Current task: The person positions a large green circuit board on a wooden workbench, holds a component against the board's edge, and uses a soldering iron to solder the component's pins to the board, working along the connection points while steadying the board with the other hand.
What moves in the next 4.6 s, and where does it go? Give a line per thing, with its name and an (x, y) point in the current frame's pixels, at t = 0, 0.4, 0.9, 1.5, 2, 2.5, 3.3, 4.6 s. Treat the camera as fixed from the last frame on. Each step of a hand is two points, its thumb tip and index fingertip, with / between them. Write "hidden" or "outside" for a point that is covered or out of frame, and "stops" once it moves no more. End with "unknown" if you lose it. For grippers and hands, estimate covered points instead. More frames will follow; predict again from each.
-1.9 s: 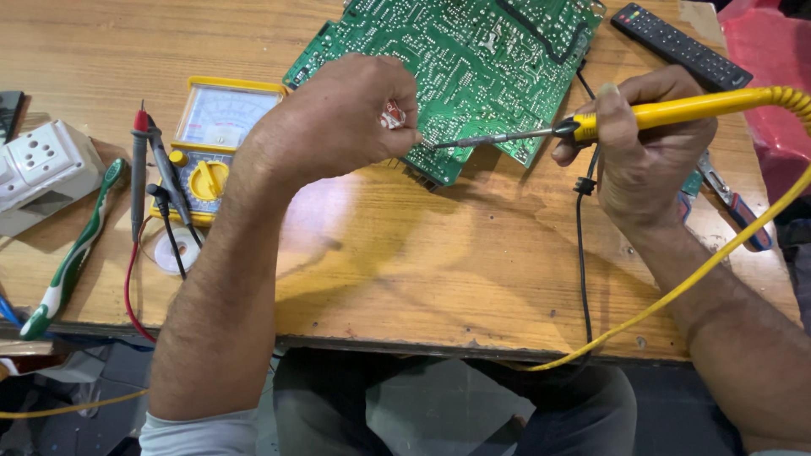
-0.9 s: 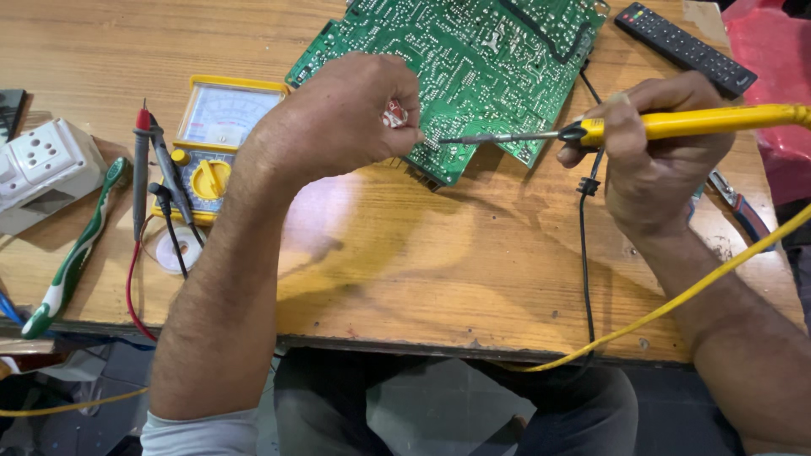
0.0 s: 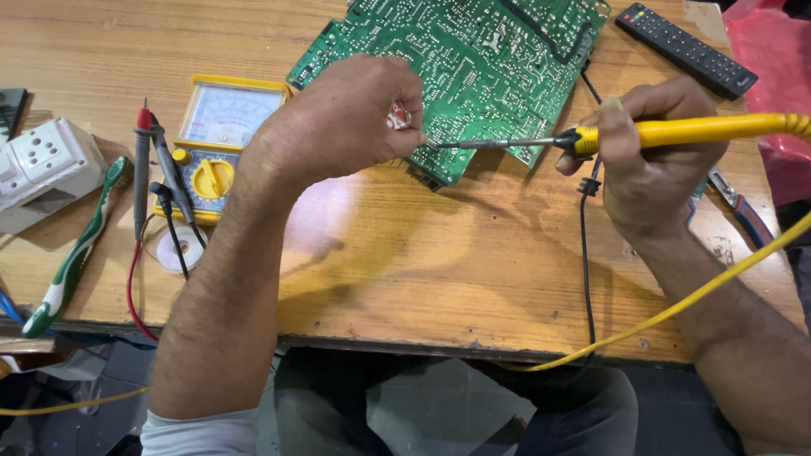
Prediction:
yellow soldering iron: (611, 137) (611, 150) (620, 153) (610, 154) (610, 153) (617, 147) (619, 144) (615, 149)
right hand: (613, 108)/(627, 118) (603, 123)/(626, 127) (613, 126)/(613, 139) (601, 129)/(621, 134) (601, 128)/(622, 131) (619, 122)/(634, 127) (621, 120)/(635, 124) (612, 122)/(629, 131)

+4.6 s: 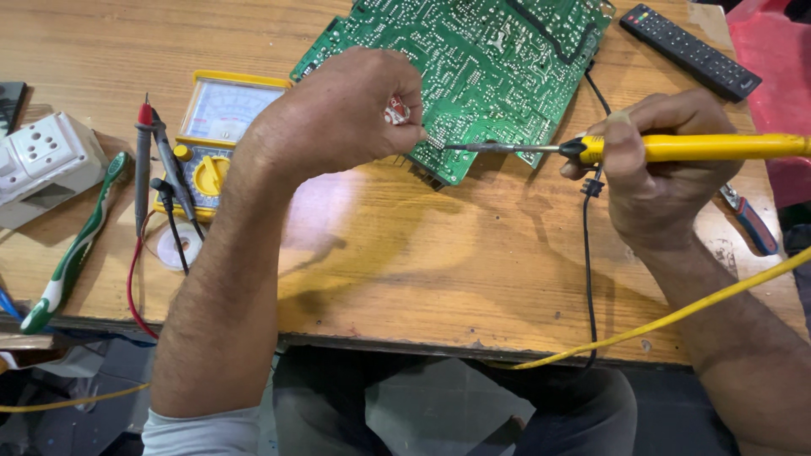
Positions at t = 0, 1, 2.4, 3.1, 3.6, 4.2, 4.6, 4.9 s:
yellow soldering iron: (621, 149) (615, 149) (591, 202) (571, 237) (578, 231) (579, 228) (601, 220) (604, 210)
red and white solder wire pack: (398, 110) (400, 115) (401, 118) (393, 111) (391, 109) (390, 107) (385, 83) (370, 93)
left hand: (411, 130)/(401, 119) (412, 131)/(405, 123) (414, 133)/(406, 121) (405, 133)/(396, 121) (402, 129)/(392, 118) (401, 129)/(391, 117) (402, 114)/(393, 99) (390, 118)/(380, 106)
right hand: (619, 122)/(636, 131) (616, 121)/(632, 128) (562, 171)/(583, 180) (550, 203)/(576, 215) (562, 202)/(584, 214) (571, 198)/(584, 209) (597, 194)/(607, 202) (601, 185)/(615, 189)

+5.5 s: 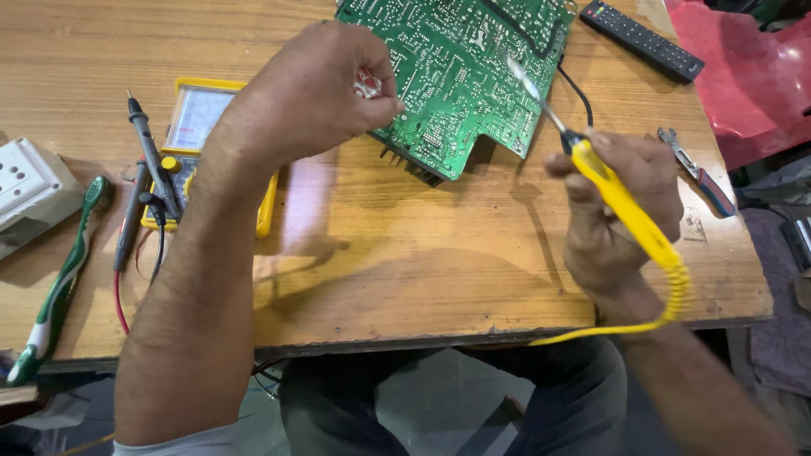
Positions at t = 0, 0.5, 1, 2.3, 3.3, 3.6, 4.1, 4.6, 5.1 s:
yellow soldering iron: (596, 170) (535, 114) (557, 108) (653, 103) (625, 113) (619, 113) stops
red and white solder wire pack: (367, 85) (356, 75) (380, 87) (419, 98) (424, 105) stops
left hand: (395, 105)/(380, 91) (383, 92)/(371, 83) (402, 97)/(388, 90) (438, 122)/(432, 109) (436, 127)/(430, 116) stops
right hand: (578, 175)/(603, 141) (518, 135)/(515, 102) (516, 145)/(539, 101) (688, 79)/(650, 96) (638, 94)/(621, 111) (631, 92)/(614, 111) (627, 94)/(610, 111) stops

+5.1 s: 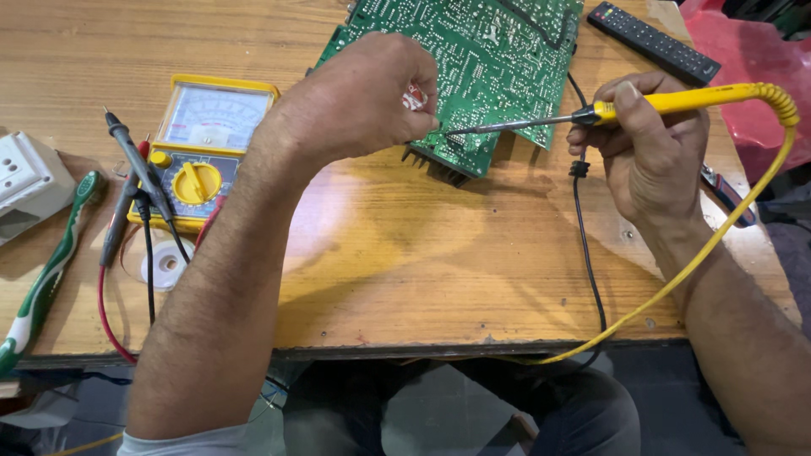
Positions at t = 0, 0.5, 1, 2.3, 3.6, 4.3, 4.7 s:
yellow soldering iron: (621, 109) (623, 108) (621, 110) (620, 110) (627, 147) (623, 146) (633, 138)
right hand: (630, 92)/(617, 105) (632, 92)/(619, 105) (631, 91)/(617, 107) (632, 94)/(616, 106) (636, 127)/(629, 138) (629, 127)/(625, 136) (643, 120)/(635, 134)

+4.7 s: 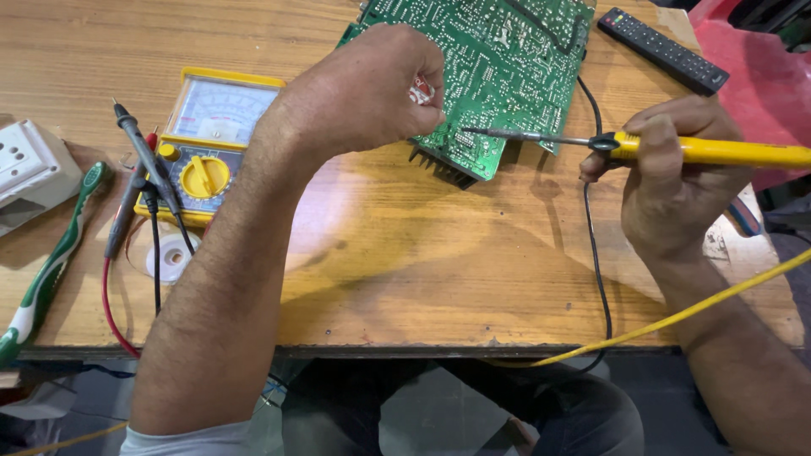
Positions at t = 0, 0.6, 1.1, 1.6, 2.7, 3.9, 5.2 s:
yellow soldering iron: (646, 147) (637, 147) (644, 148) (642, 149) (636, 152) (674, 140) hidden
red and white solder wire pack: (421, 90) (421, 91) (421, 90) (425, 97) (430, 102) (459, 96) hidden
left hand: (435, 116)/(424, 102) (431, 115)/(423, 102) (432, 114)/(423, 101) (434, 119)/(427, 106) (437, 124)/(431, 113) (512, 123)/(492, 118) outside
right hand: (657, 129)/(648, 143) (644, 123)/(636, 145) (652, 123)/(645, 141) (652, 126)/(645, 144) (648, 130)/(638, 144) (682, 117)/(677, 131) unknown

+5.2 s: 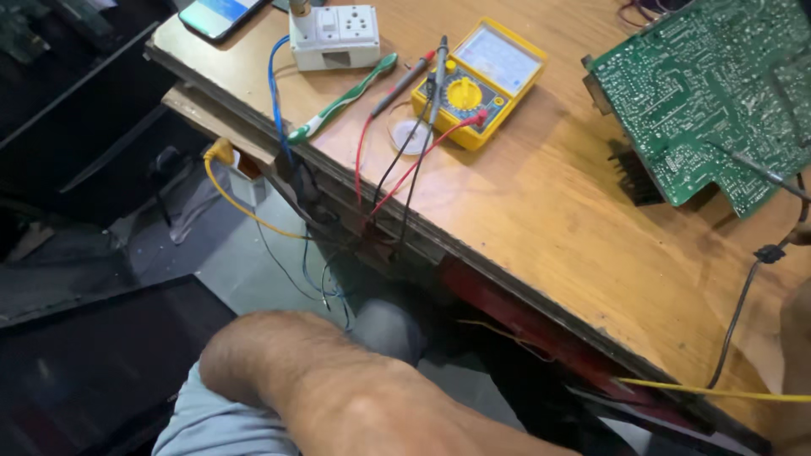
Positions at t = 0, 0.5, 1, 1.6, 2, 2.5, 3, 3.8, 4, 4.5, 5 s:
red and white solder wire pack: hidden hidden (680, 106) (682, 104) (677, 114) (671, 118) stops
left hand: outside outside (722, 130)/(697, 103) (709, 125)/(703, 110) (693, 130)/(690, 120) (686, 129)/(681, 125) (684, 128)/(676, 125) stops

